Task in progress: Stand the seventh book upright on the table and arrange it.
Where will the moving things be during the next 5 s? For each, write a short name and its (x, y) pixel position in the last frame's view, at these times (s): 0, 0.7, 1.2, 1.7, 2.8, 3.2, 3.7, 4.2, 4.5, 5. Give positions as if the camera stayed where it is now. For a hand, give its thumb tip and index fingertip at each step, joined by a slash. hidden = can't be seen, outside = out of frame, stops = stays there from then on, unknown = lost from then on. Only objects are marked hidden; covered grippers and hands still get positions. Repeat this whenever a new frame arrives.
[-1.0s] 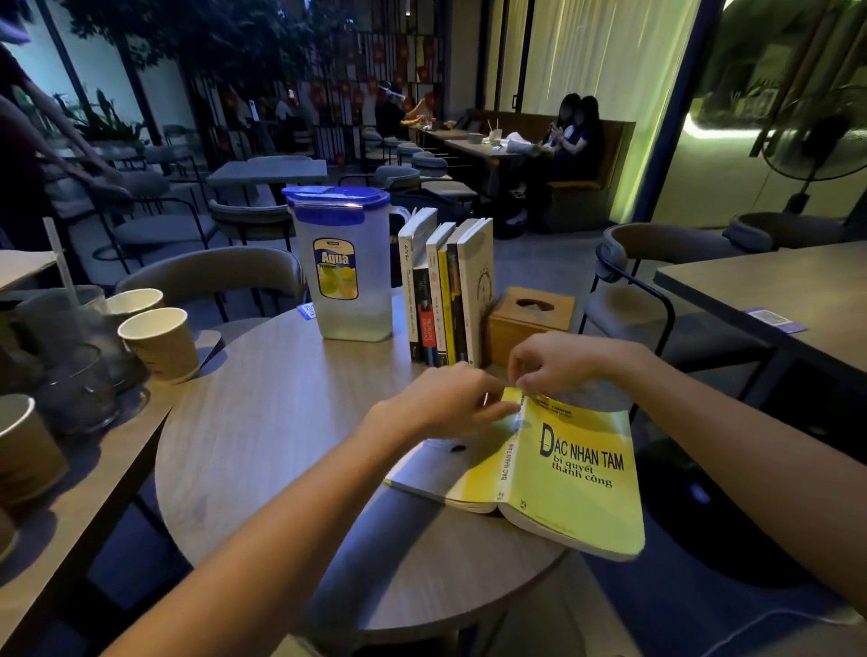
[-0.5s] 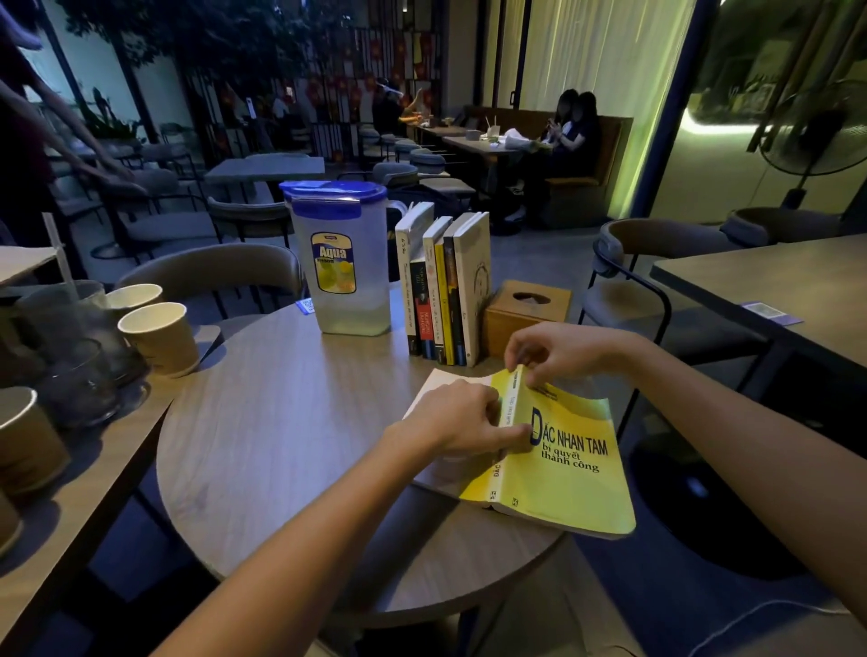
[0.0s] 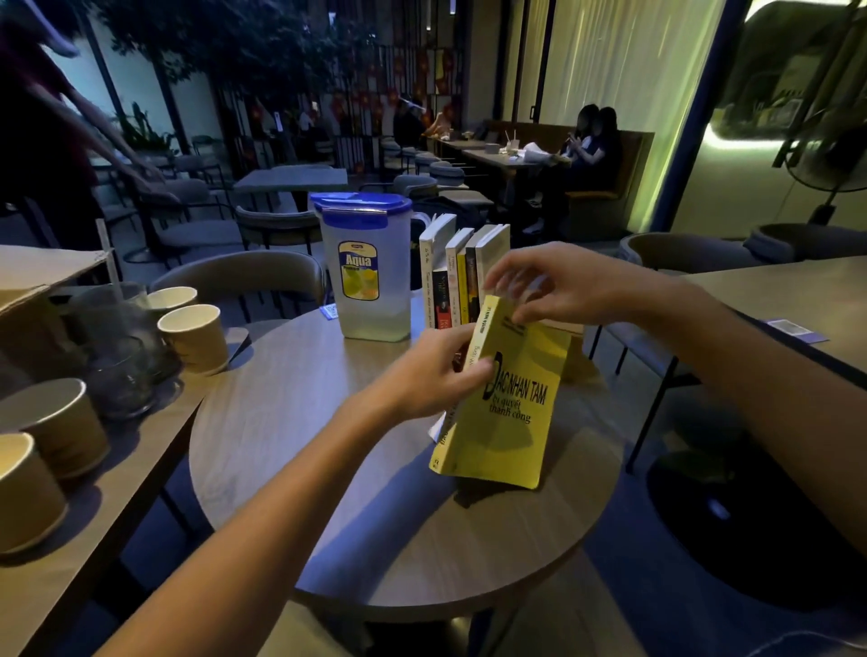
yellow paperback book: (501, 396) (494, 381) (519, 247) (523, 251) (510, 307) (500, 315) (502, 309) stops
wooden tissue box: (572, 345) (572, 345) (572, 345) (547, 325) (557, 341) stops
row of six books: (461, 275) (461, 275) (461, 275) (461, 275) (461, 275) (461, 275) (461, 275) (461, 275) (452, 244) (455, 241)
left hand: (493, 357)/(497, 351) (476, 395)/(478, 378) (509, 287)/(501, 274) (526, 289)/(508, 275) (524, 340)/(506, 309) (488, 335)/(410, 276) (497, 328)/(424, 277) (503, 317)/(418, 266) (517, 304)/(418, 267) (505, 311)/(425, 260)
right hand: (513, 317)/(485, 290) (522, 334)/(500, 308) (558, 213)/(536, 183) (525, 309)/(533, 301) (509, 244)/(513, 242) (497, 255)/(512, 233) (492, 224)/(494, 246) (484, 218)/(493, 247) (489, 224)/(498, 256) (490, 223)/(492, 251)

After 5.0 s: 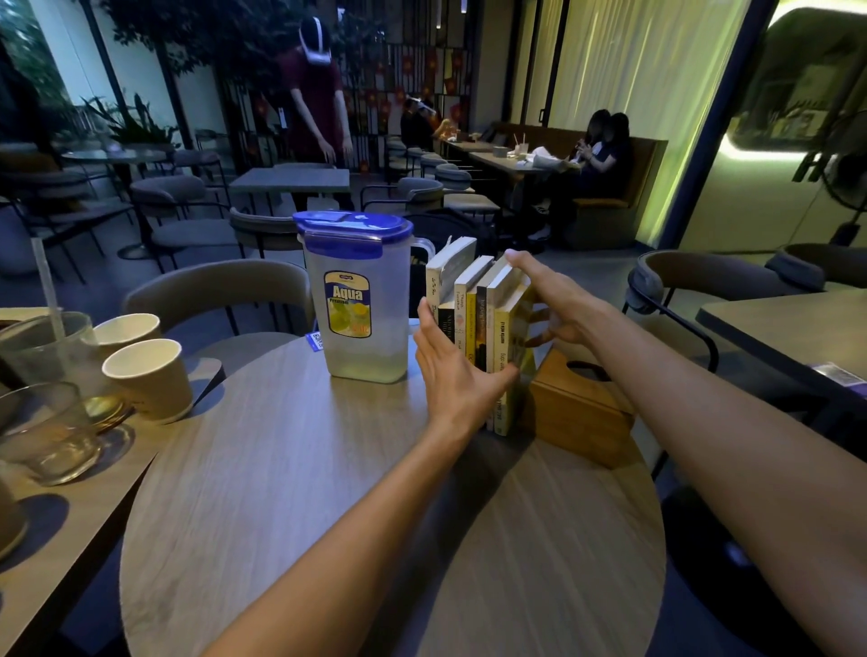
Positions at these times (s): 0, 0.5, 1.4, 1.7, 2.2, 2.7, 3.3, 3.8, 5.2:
wooden tissue box: (583, 401) (583, 401) (583, 401) (580, 405) (548, 397) stops
row of six books: (466, 322) (449, 319) (457, 334) (457, 333) (452, 335) (449, 342) stops
left hand: (520, 364)/(424, 298) (509, 360)/(420, 291) (511, 363)/(414, 300) (510, 361)/(414, 301) (506, 366)/(413, 301) (488, 377)/(422, 300) (448, 360)/(431, 308) (445, 359)/(438, 311) (451, 366)/(437, 321)
right hand: (504, 255)/(504, 283) (500, 259)/(493, 286) (545, 288)/(562, 313) (548, 361)/(553, 355) (521, 350)/(518, 342) (532, 352)/(520, 344) (527, 323)/(534, 300) (478, 361)/(533, 266) (474, 372)/(515, 270)

